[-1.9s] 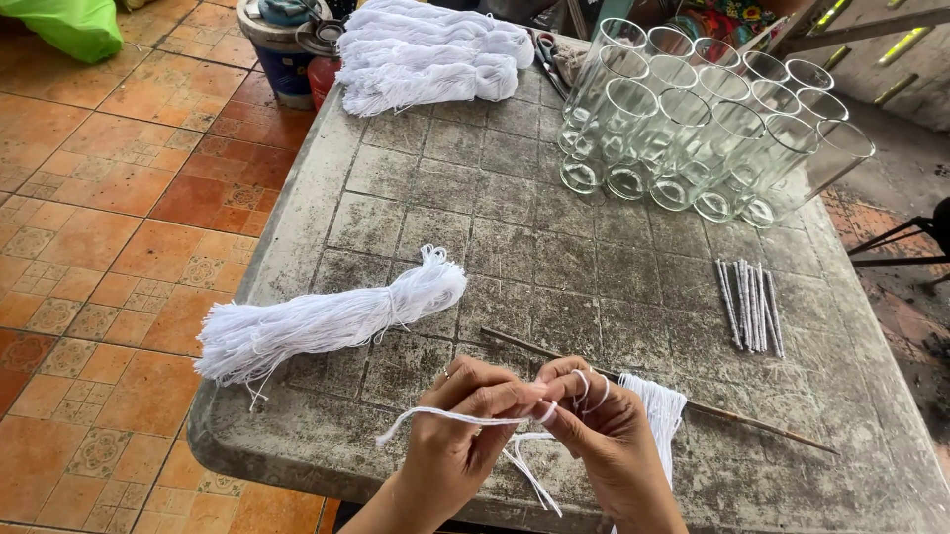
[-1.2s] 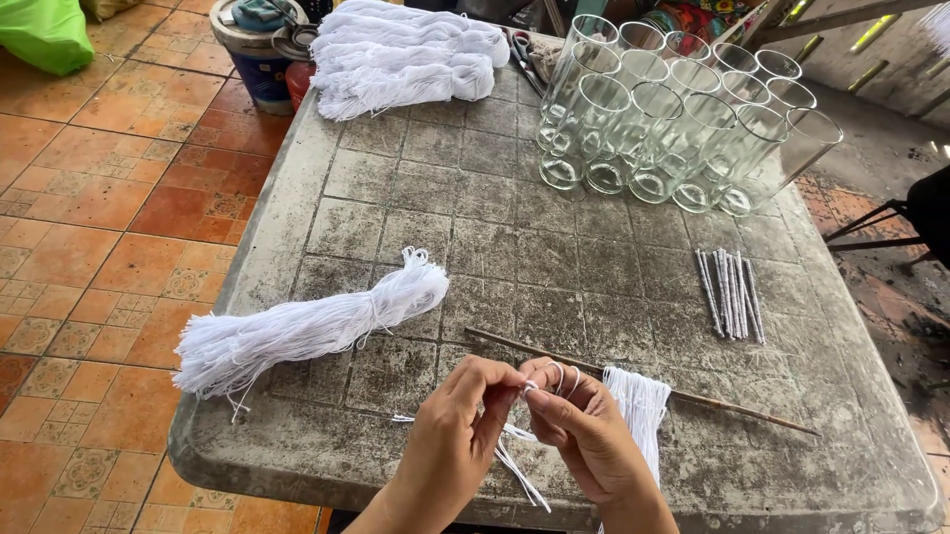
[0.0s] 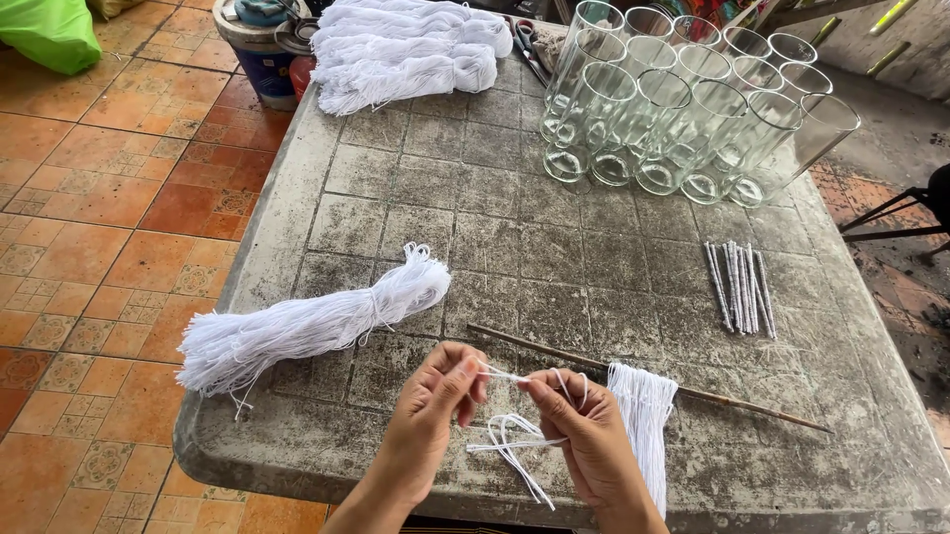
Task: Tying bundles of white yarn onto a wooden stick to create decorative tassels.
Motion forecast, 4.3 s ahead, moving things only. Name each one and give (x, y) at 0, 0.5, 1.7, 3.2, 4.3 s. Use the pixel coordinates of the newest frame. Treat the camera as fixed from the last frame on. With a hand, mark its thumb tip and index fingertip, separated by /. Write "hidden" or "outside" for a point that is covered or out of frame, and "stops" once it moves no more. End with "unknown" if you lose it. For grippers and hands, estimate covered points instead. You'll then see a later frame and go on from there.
loose white yarn strands: (514, 415) (509, 410) (493, 391) (427, 373) (581, 406)
left hand: (476, 366)/(485, 378) (498, 387)/(494, 395) (470, 444)/(472, 441) (378, 319)/(383, 293) (441, 324)/(461, 312)
right hand: (532, 389)/(527, 388) (500, 395)/(505, 396) (527, 331)/(506, 308) (415, 301)/(418, 294) (535, 433)/(533, 446)

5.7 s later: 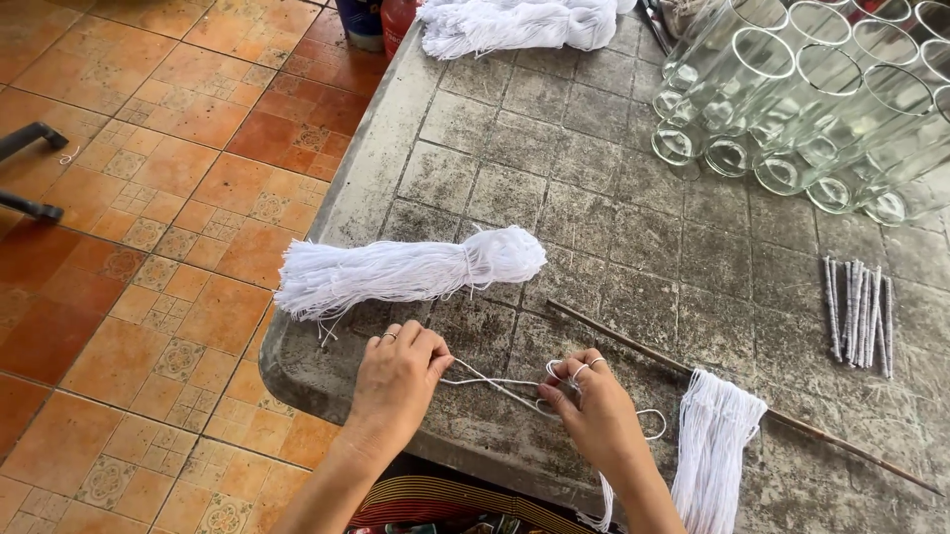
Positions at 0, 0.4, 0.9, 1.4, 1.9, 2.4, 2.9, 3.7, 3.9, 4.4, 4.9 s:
loose white yarn strands: (561, 383) (561, 385) (571, 428) (604, 429) (616, 420) (717, 407) (644, 379) (626, 366) (593, 373) (611, 402) (621, 389)
left hand: (448, 363)/(441, 355) (450, 388)/(438, 379) (524, 381)/(510, 374) (587, 375)/(584, 360) (612, 393)/(609, 341) (467, 338)/(467, 333) (600, 371)/(612, 351) (561, 376)/(563, 384) (589, 412)/(592, 419) (616, 389)/(619, 370) (634, 395)/(612, 388)
right hand: (542, 391)/(549, 385) (541, 388)/(546, 386) (578, 377)/(553, 355) (589, 386)/(585, 399) (599, 376)/(594, 369) (743, 350)/(739, 350) (616, 376)/(584, 342) (587, 353)/(586, 338) (590, 395)/(579, 385) (623, 389)/(620, 381) (627, 360)/(624, 358)

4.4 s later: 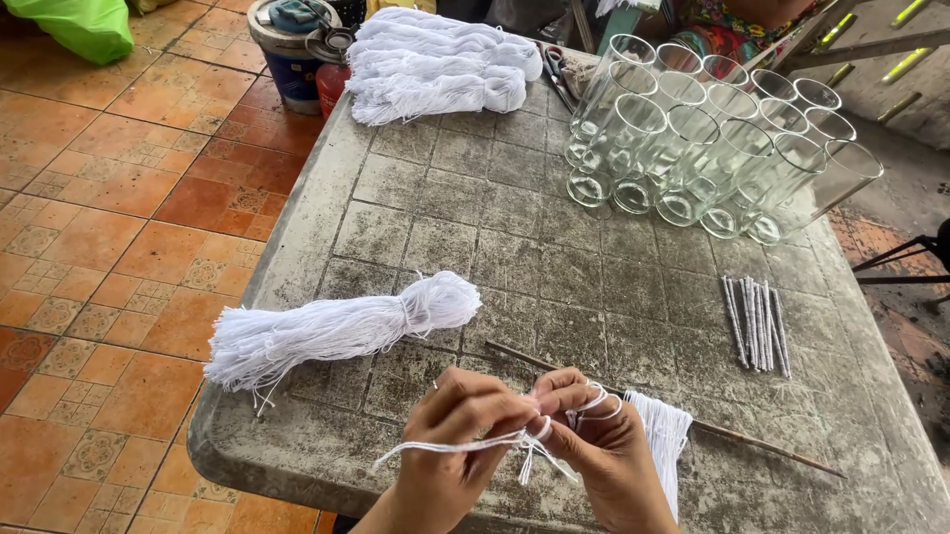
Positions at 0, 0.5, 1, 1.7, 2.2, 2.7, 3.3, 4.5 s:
loose white yarn strands: (527, 438) (541, 423) (540, 421) (540, 423) (528, 420) (521, 429) (521, 429) (532, 430)
left hand: (527, 424)/(526, 406) (548, 427)/(529, 423) (529, 396)/(523, 404) (540, 406)/(534, 401) (523, 404)/(523, 409) (501, 398)/(506, 380) (507, 405)/(505, 386) (505, 419)/(512, 404)
right hand: (539, 423)/(536, 416) (547, 395)/(545, 393) (559, 399)/(562, 384) (550, 410)/(568, 391) (555, 396)/(521, 405) (517, 425)/(514, 425) (530, 426)/(527, 430) (541, 418)/(538, 418)

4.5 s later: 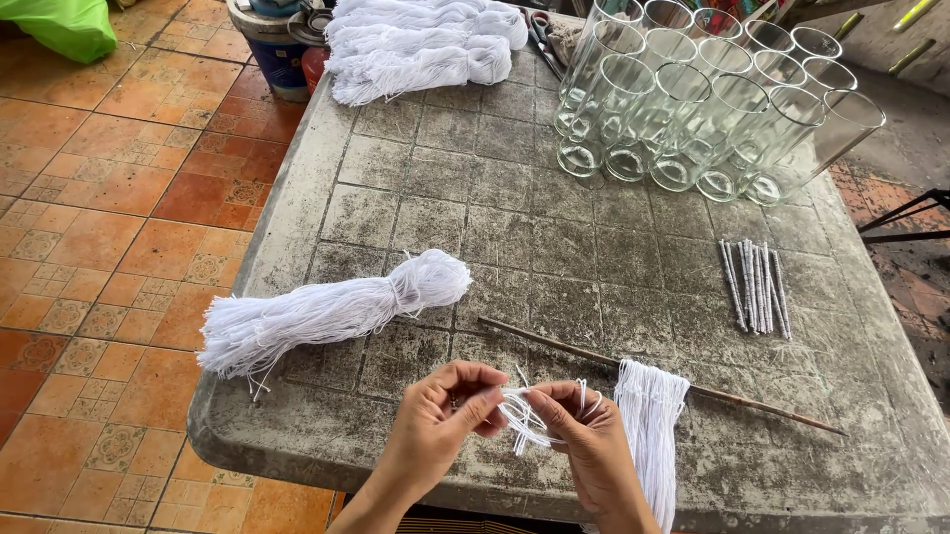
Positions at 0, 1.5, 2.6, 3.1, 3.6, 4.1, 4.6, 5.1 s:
loose white yarn strands: (522, 412) (513, 408) (512, 411) (531, 410) (531, 416) (526, 414) (527, 413) (543, 423)
left hand: (493, 403)/(501, 388) (505, 374)/(497, 369) (505, 386)/(505, 395) (521, 422)/(520, 420) (521, 402)/(520, 397) (485, 399)/(481, 384) (476, 421)/(481, 401) (547, 445)/(556, 423)
right hand: (533, 401)/(530, 400) (531, 388)/(518, 378) (522, 393)/(517, 391) (540, 396)/(540, 399) (545, 403)/(532, 389) (604, 379)/(596, 379) (607, 364)/(611, 379) (558, 419)/(510, 385)

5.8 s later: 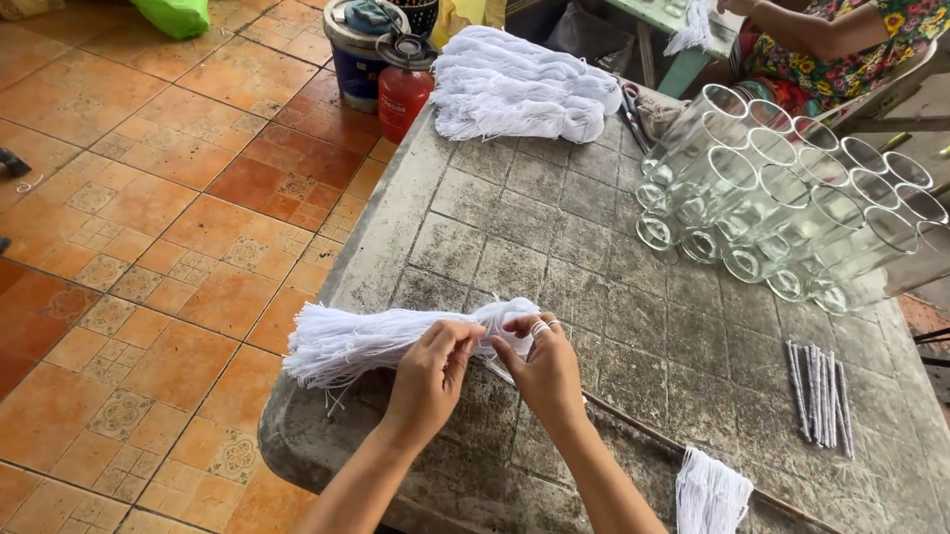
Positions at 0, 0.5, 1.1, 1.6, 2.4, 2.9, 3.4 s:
loose white yarn strands: (512, 363) (526, 379) (518, 371) (524, 371) (531, 384) (542, 385) (556, 389)
left hand: (472, 344)/(480, 333) (477, 350)/(484, 316) (474, 345)/(479, 308) (460, 333)/(467, 306) (477, 352)/(495, 325) (482, 358)/(468, 343) (510, 374)/(519, 350)
right hand: (490, 345)/(505, 335) (541, 321)/(557, 290) (529, 331)/(536, 322) (540, 349)/(538, 339) (530, 413)/(533, 402) (559, 371)/(566, 364) (550, 334)/(553, 330)

